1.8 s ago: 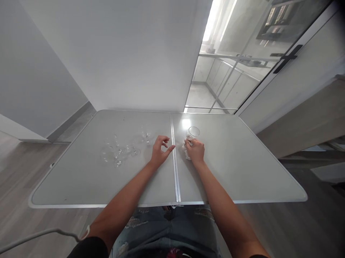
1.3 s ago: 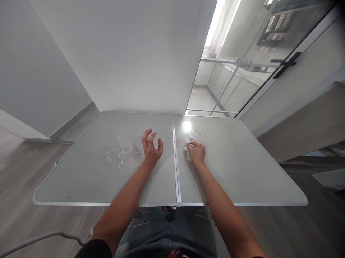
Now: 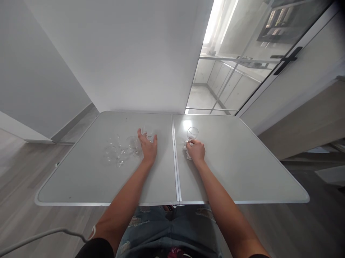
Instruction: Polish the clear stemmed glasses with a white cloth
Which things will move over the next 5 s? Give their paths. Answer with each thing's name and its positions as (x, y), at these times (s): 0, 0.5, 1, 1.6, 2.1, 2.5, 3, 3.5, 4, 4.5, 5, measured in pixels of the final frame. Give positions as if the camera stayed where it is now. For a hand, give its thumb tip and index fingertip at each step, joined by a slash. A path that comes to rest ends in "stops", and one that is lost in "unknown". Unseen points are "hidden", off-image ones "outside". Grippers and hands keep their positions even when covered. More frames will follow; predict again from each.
white cloth: (188, 153) (189, 154) (194, 154) (185, 153) (189, 157) (198, 160) (198, 168) (205, 165) (188, 148) (181, 151) (182, 150)
clear stemmed glass: (149, 135) (156, 135) (159, 135) (172, 141) (177, 143) (179, 143) (179, 143) (179, 143) (181, 148) stops
left hand: (156, 135)/(141, 128) (160, 136)/(153, 131) (163, 138)/(157, 131) (172, 145)/(168, 135) (174, 147)/(170, 137) (174, 147)/(170, 137) (174, 148)/(171, 137) (174, 148)/(171, 137) (177, 155)/(177, 143) stops
right hand: (189, 143)/(188, 143) (189, 144)/(188, 143) (191, 142)/(194, 143) (189, 151)/(187, 147) (195, 146)/(193, 149) (211, 151)/(208, 149) (206, 154)/(213, 152) (221, 158)/(221, 166) (192, 152)/(194, 153) (184, 157)/(183, 142) (189, 157)/(182, 148)

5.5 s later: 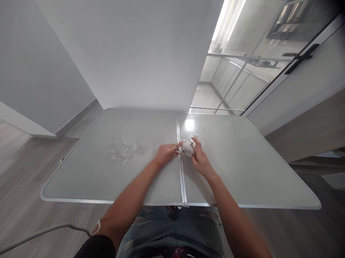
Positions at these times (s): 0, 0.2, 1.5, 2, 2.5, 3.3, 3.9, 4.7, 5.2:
left hand: (181, 152)/(182, 143) (181, 153)/(182, 144) (182, 154)/(183, 144) (181, 153)/(176, 150) (181, 153)/(175, 151) (181, 153)/(174, 152) (181, 151)/(173, 152) (182, 162)/(178, 161) (180, 153)/(176, 155)
right hand: (192, 156)/(191, 139) (193, 156)/(187, 143) (194, 156)/(192, 140) (192, 156)/(191, 139) (191, 155)/(188, 142) (193, 153)/(192, 137) (196, 150)/(198, 138) (194, 161)/(183, 160) (195, 136)/(181, 135)

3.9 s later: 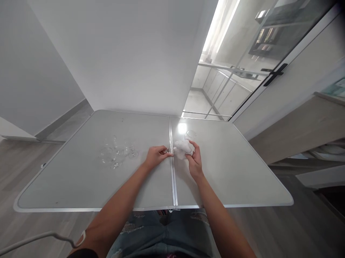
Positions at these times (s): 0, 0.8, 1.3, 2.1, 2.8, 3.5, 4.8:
white cloth: (184, 148) (174, 156) (174, 149) (170, 147) (178, 140) (179, 149) (175, 150)
clear stemmed glass: (181, 149) (175, 152) (174, 148) (171, 149) (175, 145) (176, 149) (174, 151)
left hand: (173, 155)/(165, 155) (174, 165)/(170, 164) (172, 156)/(168, 158) (174, 157)/(165, 159) (172, 149)/(163, 154) (173, 154)/(166, 159) (172, 156)/(165, 159)
right hand: (187, 153)/(189, 142) (185, 164)/(175, 163) (186, 140)/(173, 139) (175, 146)/(170, 147) (180, 145)/(179, 136) (182, 150)/(177, 143) (180, 140)/(175, 140)

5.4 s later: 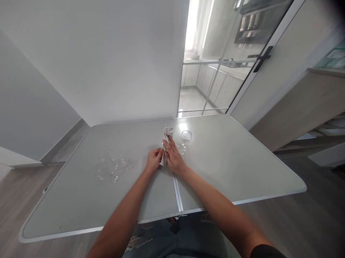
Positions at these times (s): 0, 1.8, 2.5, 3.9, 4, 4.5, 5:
white cloth: (167, 143) (166, 165) (165, 165) (168, 163) (165, 164) (166, 164) (162, 157)
clear stemmed glass: (164, 146) (158, 150) (158, 150) (158, 150) (157, 149) (158, 149) (156, 147)
left hand: (165, 149)/(162, 157) (159, 149)/(159, 148) (155, 149)/(159, 144) (155, 149)/(160, 144) (154, 149)/(159, 143) (155, 149)/(160, 143) (154, 148)/(155, 141)
right hand: (166, 153)/(163, 141) (163, 154)/(161, 156) (162, 157)/(161, 158) (166, 151)/(163, 158) (164, 154)/(162, 157) (165, 151)/(164, 156) (163, 159)/(161, 144)

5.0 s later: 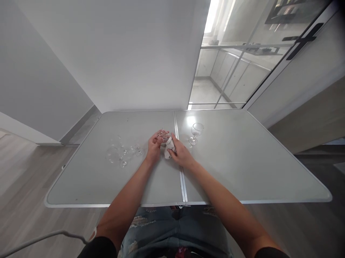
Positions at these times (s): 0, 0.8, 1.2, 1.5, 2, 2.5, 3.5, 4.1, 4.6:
white cloth: (169, 147) (169, 148) (171, 151) (172, 151) (174, 143) (179, 144) hidden (178, 145) (178, 146)
left hand: (162, 137)/(164, 131) (163, 139)/(164, 131) (164, 139)/(165, 132) (165, 139)/(166, 132) (157, 137)/(158, 130) (171, 146)/(170, 134) (162, 139)/(164, 131) stops
right hand: (170, 149)/(169, 135) (168, 152)/(168, 141) (170, 146)/(169, 145) (173, 142)/(172, 144) (181, 136)/(180, 136) (180, 137)/(181, 133) unknown

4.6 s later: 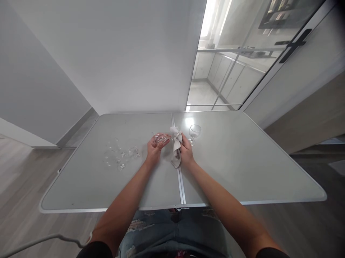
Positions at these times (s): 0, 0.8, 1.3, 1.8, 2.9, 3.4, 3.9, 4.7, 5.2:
white cloth: (176, 148) (172, 153) (175, 151) hidden (177, 154) (208, 159) (204, 152) (209, 157) (189, 156)
clear stemmed glass: (162, 140) (161, 137) (163, 137) (162, 139) (170, 146) (213, 137) (206, 136) (199, 140) (199, 140)
left hand: (162, 141)/(162, 134) (160, 140)/(160, 133) (161, 141)/(162, 133) (160, 142)/(162, 134) (170, 153)/(173, 140) (169, 143)/(174, 146) (170, 143)/(174, 148) (170, 143)/(171, 151) (162, 137)/(164, 135)

